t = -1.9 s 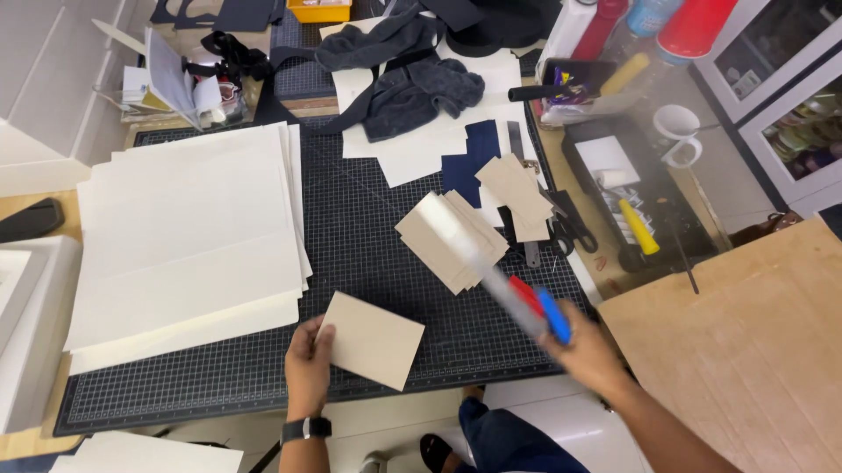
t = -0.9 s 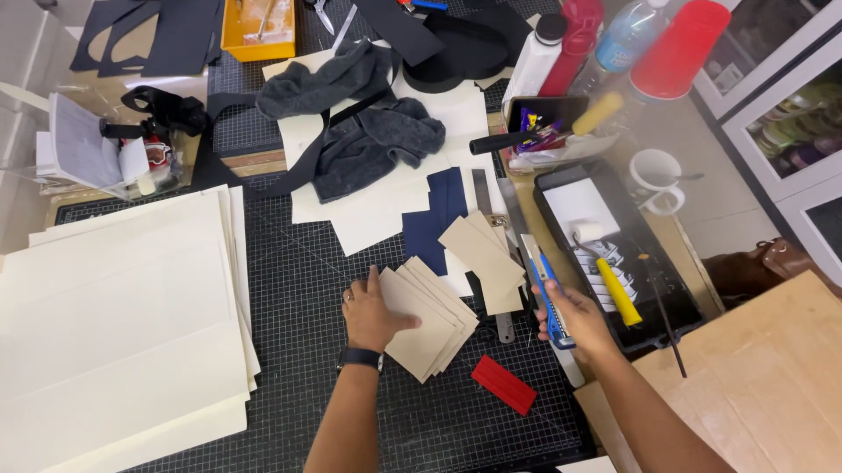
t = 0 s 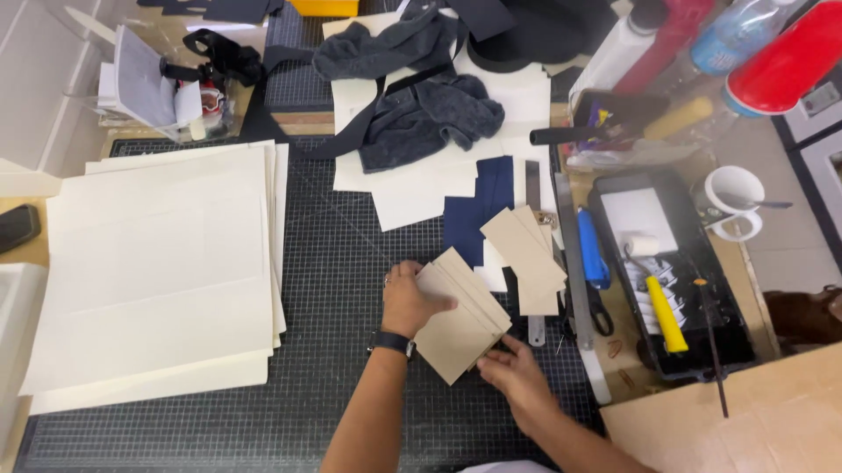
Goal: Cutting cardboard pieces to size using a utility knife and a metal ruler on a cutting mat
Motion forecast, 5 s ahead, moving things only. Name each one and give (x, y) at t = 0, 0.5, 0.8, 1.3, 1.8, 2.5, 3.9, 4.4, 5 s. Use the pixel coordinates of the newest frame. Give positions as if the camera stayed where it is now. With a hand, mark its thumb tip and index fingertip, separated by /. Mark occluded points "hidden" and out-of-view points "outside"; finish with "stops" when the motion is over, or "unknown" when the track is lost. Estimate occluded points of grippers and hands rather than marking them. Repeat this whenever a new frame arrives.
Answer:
stack of tan cardboard rectangles: (454, 317) (381, 370) (377, 381) (378, 376) (383, 374) (385, 366) (357, 392) (362, 374) (362, 380)
left hand: (456, 305)/(419, 271) (350, 389)/(331, 371) (320, 385)/(327, 366) (337, 398)/(292, 361) (333, 396)/(300, 358) (332, 389)/(325, 360) (304, 393)/(312, 357) (309, 392)/(303, 361) (306, 389)/(307, 378)
right hand: (482, 358)/(502, 334) (413, 379)/(413, 354) (407, 376)/(397, 360) (412, 356)/(403, 360) (411, 358)/(406, 367) (415, 349)/(410, 357) (366, 422)/(375, 392) (378, 403)/(372, 385) (368, 411)/(362, 377)

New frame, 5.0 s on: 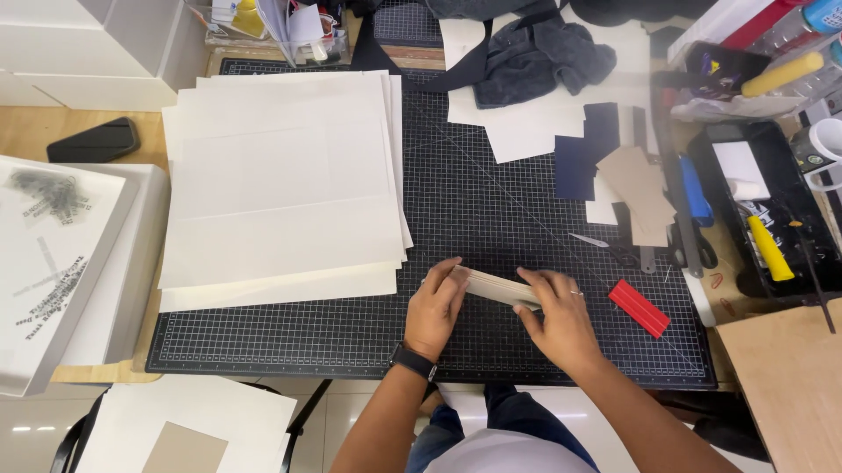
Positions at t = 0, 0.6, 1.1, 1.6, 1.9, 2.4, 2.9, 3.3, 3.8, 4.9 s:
stack of tan cardboard rectangles: (500, 288) (484, 286) (477, 285) (477, 286) (477, 285) (477, 283) (478, 286) (503, 296) (393, 327) (206, 351)
tan cardboard rectangle: hidden hidden hidden hidden hidden hidden hidden (540, 253) (556, 268) (517, 286)
left hand: (467, 283)/(468, 272) (467, 279)/(455, 256) (466, 281)/(458, 256) (463, 286)/(451, 255) (465, 287)/(451, 255) (465, 291)/(449, 255) (464, 290)/(452, 253) (467, 288)/(464, 265) (360, 310)/(357, 288) (166, 343)/(162, 338)
right hand: (520, 307)/(520, 275) (492, 287)/(482, 279) (493, 284)/(481, 285) (494, 290)/(484, 295) (486, 287)/(481, 283) (482, 294)/(480, 291) (486, 293)/(478, 283) (561, 225)/(557, 217) (585, 235)/(582, 221) (578, 256)/(574, 243)

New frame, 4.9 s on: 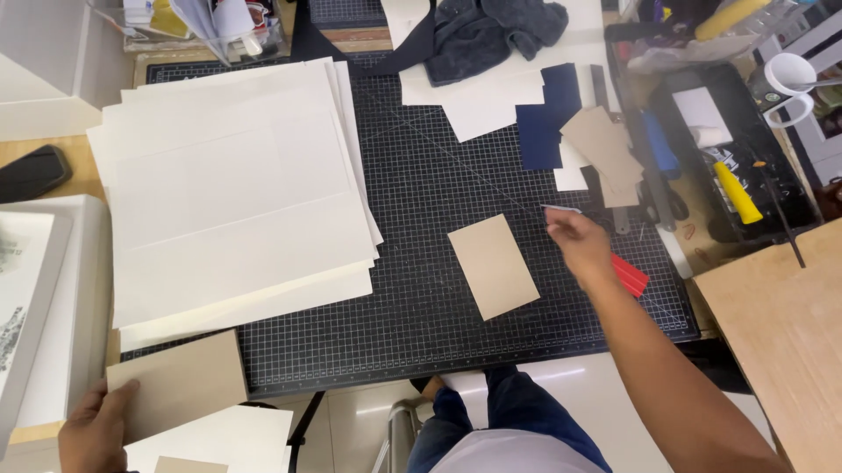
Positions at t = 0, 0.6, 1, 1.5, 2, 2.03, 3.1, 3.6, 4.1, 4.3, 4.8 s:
red plastic squeegee: (628, 276) (619, 268) (614, 264) (618, 271) stops
metal ruler with brass stop: (609, 148) (609, 148) (609, 148) (609, 148) (609, 148) (609, 148) (607, 139) (646, 158) (482, 381) (459, 412) (460, 408)
stack of tan cardboard rectangles: (178, 385) (200, 381) (192, 365) stops
tan cardboard rectangle: (493, 267) (493, 267) (493, 267) (492, 265) (505, 283) (506, 284) (515, 283) (524, 286) (541, 293) (516, 293) (502, 345)
bunch of tan cardboard offcut strips: (604, 154) (604, 154) (604, 154) (604, 154) (603, 142) (598, 143) (561, 151) stops
left hand: (131, 385)/(127, 380) (151, 381)/(132, 371) (129, 374)/(101, 364) (486, 276)/(482, 244) (519, 284)/(489, 249) (520, 286)/(490, 251) (521, 290)/(491, 260) (514, 305)/(488, 283) (497, 381)/(488, 361) (467, 424)/(477, 429) (467, 409)/(466, 406)
right hand: (550, 228)/(545, 215) (580, 264)/(577, 250) (621, 264)/(625, 248) (645, 234)/(656, 217) (609, 169)/(637, 140) (600, 170)/(633, 134) (597, 167)/(621, 130) (658, 167)/(646, 140) (558, 361)/(546, 348) (511, 307)/(513, 260) (515, 353)/(487, 305)

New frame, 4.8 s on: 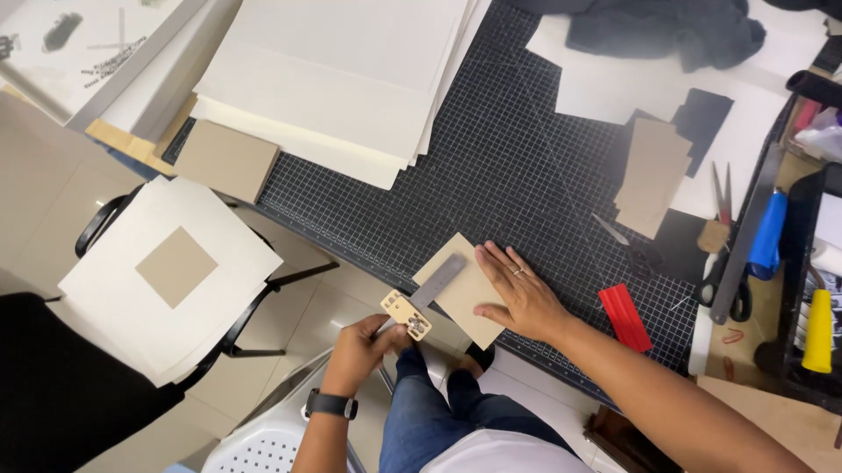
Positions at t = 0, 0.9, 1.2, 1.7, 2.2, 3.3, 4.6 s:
left hand: (401, 327)/(404, 328) (416, 314)/(410, 321) (418, 314)/(410, 322) (423, 314)/(410, 325) (425, 310)/(413, 291) (441, 304)/(442, 294) (443, 307)/(441, 296)
right hand: (473, 312)/(476, 253) (463, 346)/(471, 276) (470, 340)/(476, 271) (475, 340)/(478, 272) (475, 340)/(483, 271) (478, 331)/(478, 293) (678, 271)/(693, 255)

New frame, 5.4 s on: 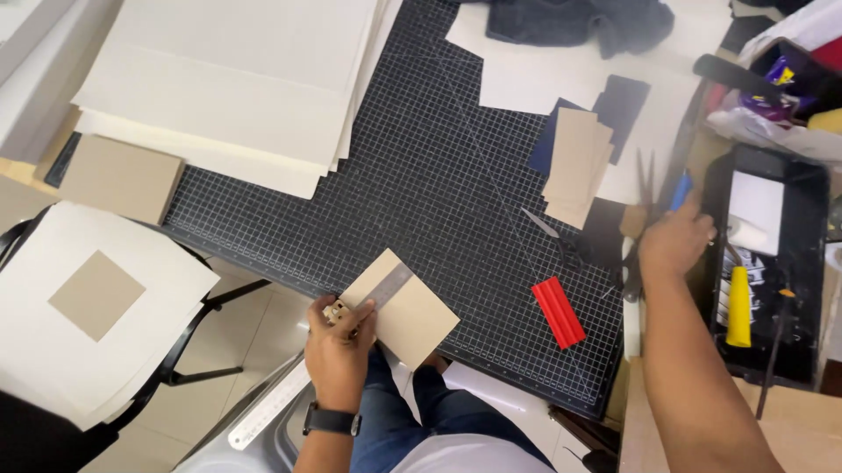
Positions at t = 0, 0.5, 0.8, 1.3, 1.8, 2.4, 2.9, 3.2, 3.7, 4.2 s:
blue utility knife: (680, 194) (488, 266) (454, 283) (432, 287) (429, 291) (427, 291) (432, 292) (444, 291) (442, 333) (527, 289)
metal ruler with brass stop: (326, 344) (322, 354) (324, 351) (324, 352) (324, 353) (324, 355) (324, 354) (326, 349) (368, 315) (467, 264)
left hand: (371, 316)/(369, 307) (366, 322)/(365, 311) (370, 318)/(366, 310) (371, 316)/(367, 309) (372, 316)/(367, 308) (372, 317)/(367, 310) (371, 314)/(367, 310) (370, 317)/(364, 309) (357, 291)/(347, 273) (456, 235)/(434, 222)
right hand: (672, 218)/(698, 190) (489, 296)/(480, 256) (459, 299)/(461, 262) (443, 308)/(435, 273) (443, 314)/(432, 281) (441, 315)/(429, 281) (452, 321)/(434, 287) (453, 320)/(450, 270) (424, 364)/(420, 347) (483, 324)/(504, 298)

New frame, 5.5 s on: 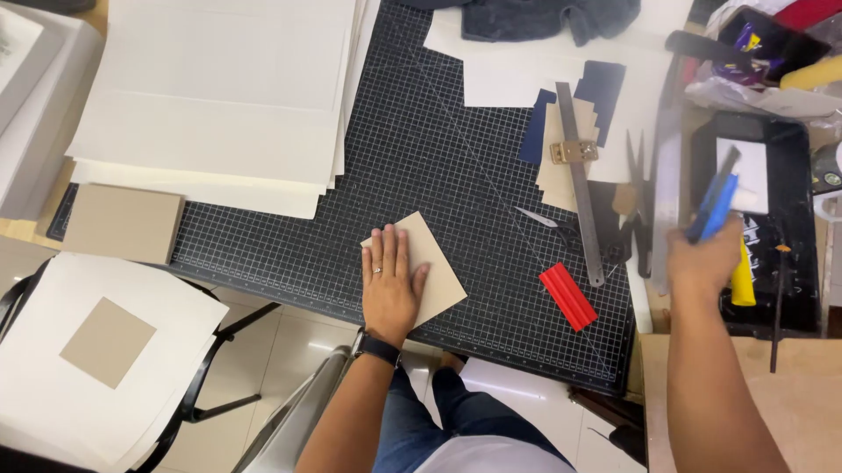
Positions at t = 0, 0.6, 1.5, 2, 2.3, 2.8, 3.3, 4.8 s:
blue utility knife: (718, 204) (491, 270) (483, 324) (490, 326) (491, 326) (490, 325) (491, 325) (490, 291)
long plain metal ruler: (667, 184) (444, 262) stops
left hand: (428, 266)/(402, 231) (449, 272)/(429, 226) (452, 276)/(429, 228) (453, 278)/(431, 228) (453, 279)/(430, 228) stops
right hand: (676, 232)/(709, 219) (469, 297)/(484, 279) (473, 356)/(493, 325) (473, 356)/(497, 324) (475, 356)/(497, 325) (475, 356)/(497, 324) (476, 356)/(496, 325) (484, 314)/(496, 296)

